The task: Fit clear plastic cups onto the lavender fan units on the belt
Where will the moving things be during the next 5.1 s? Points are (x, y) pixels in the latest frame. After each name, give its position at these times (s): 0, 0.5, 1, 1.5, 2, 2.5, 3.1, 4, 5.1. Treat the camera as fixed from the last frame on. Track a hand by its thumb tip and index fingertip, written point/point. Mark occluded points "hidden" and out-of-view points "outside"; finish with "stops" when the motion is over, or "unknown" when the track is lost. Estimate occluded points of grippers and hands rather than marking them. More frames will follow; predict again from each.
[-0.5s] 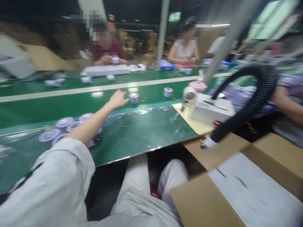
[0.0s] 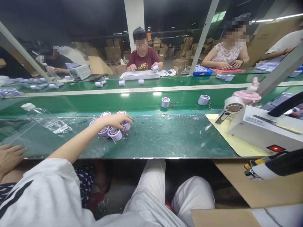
lavender fan unit: (125, 125) (172, 160) (198, 195) (203, 200) (204, 204) (204, 207) (202, 208) (200, 216) (200, 217)
clear plastic cup: hidden (232, 224) (216, 207) (216, 210) (215, 214) (214, 216) (211, 216) (211, 226) (202, 218)
left hand: (125, 130)/(131, 124) (174, 145)/(176, 159) (205, 198)/(206, 193) (203, 219)/(213, 192) (201, 225)/(215, 192) outside/(217, 197) outside/(217, 197) outside/(218, 206) outside/(212, 198)

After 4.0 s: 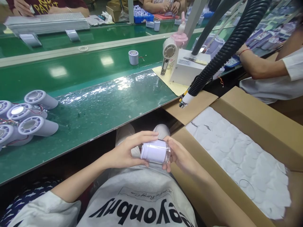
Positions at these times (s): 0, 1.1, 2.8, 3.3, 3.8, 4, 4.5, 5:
lavender fan unit: (154, 152) (156, 152) (126, 59) stops
lavender fan unit: (38, 127) (38, 127) (35, 131) (55, 136) (107, 132) (131, 141) (142, 138) (144, 143)
clear plastic cup: (161, 153) (157, 152) (127, 60) stops
clear plastic cup: hidden hidden hidden hidden hidden (150, 135) (157, 138) (155, 144)
left hand: (149, 168)/(160, 139) (149, 167)/(158, 136) (49, 124)/(28, 123) (69, 136)/(51, 129) (102, 118)/(115, 126) (136, 128)/(140, 133) (149, 146)/(147, 132) (149, 152)/(150, 134)
right hand: (167, 138)/(163, 148) (161, 162)/(156, 144) unknown

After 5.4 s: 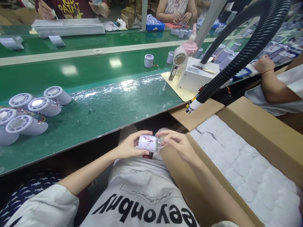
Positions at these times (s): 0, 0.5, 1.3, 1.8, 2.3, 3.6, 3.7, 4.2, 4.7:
lavender fan unit: (147, 143) (151, 144) (153, 149) (156, 143) (182, 121) (169, 147) (168, 148) (166, 151) (165, 153)
clear plastic cup: (159, 143) (159, 145) (161, 150) (163, 145) (184, 126) (175, 149) (175, 149) (173, 154) (171, 155)
left hand: (150, 153)/(152, 134) (151, 157)/(154, 131) (150, 166)/(157, 136) (153, 156)/(158, 129) (188, 119)/(186, 113) (163, 162)/(175, 132) (162, 164)/(175, 133) (160, 167)/(174, 137) (158, 169)/(172, 144)
right hand: (162, 142)/(161, 145) (159, 156)/(157, 141) (162, 157)/(161, 143) (167, 142)/(163, 139) (189, 124)/(183, 124) (178, 155)/(176, 141) (178, 154)/(176, 141) (180, 146)/(173, 149) (174, 140)/(163, 159)

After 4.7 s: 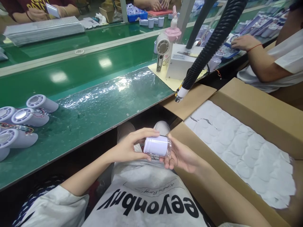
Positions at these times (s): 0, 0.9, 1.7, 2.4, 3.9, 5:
lavender fan unit: (156, 146) (157, 145) (158, 145) (175, 108) (171, 119) (168, 136)
clear plastic cup: (162, 147) (159, 146) (159, 145) (176, 108) (172, 119) (169, 136)
left hand: (151, 162)/(161, 135) (151, 159)/(158, 130) (154, 161)/(158, 134) (174, 110)/(173, 100) (172, 126)/(171, 106) (167, 153)/(169, 124)
right hand: (165, 132)/(155, 151) (164, 157)/(159, 136) (166, 149)/(161, 135) (182, 104)/(175, 104) (169, 130)/(175, 113) (174, 144)/(171, 125)

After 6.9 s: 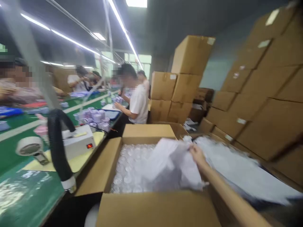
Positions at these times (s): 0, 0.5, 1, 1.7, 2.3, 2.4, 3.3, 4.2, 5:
white packing paper sheet: (173, 165) (249, 167) (241, 165) (229, 162) stops
thin clear plastic liner: (133, 169) (133, 169) (133, 169) (151, 171) (151, 172) stops
right hand: (187, 146)/(188, 148) (225, 165)/(224, 162) unknown

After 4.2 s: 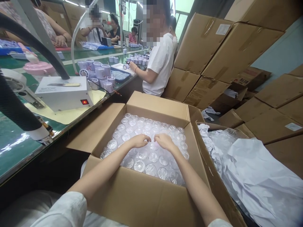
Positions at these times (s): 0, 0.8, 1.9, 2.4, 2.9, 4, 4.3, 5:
thin clear plastic liner: (149, 148) (149, 150) (149, 145) (150, 146) (151, 144) (149, 146) (148, 146) (154, 145)
left hand: (150, 144)/(150, 140) (149, 143)/(147, 139) (154, 137)/(151, 133) (150, 127)/(150, 130) (146, 132)/(144, 130) (141, 132)/(139, 130) (143, 133)/(141, 129) (153, 139)/(153, 136)
right hand: (154, 136)/(156, 137) (154, 143)/(156, 143) (158, 130)/(157, 131) (165, 136)/(167, 136) (166, 131)/(168, 131) (162, 151)/(164, 152) (160, 145)/(161, 144) (167, 132)/(168, 131)

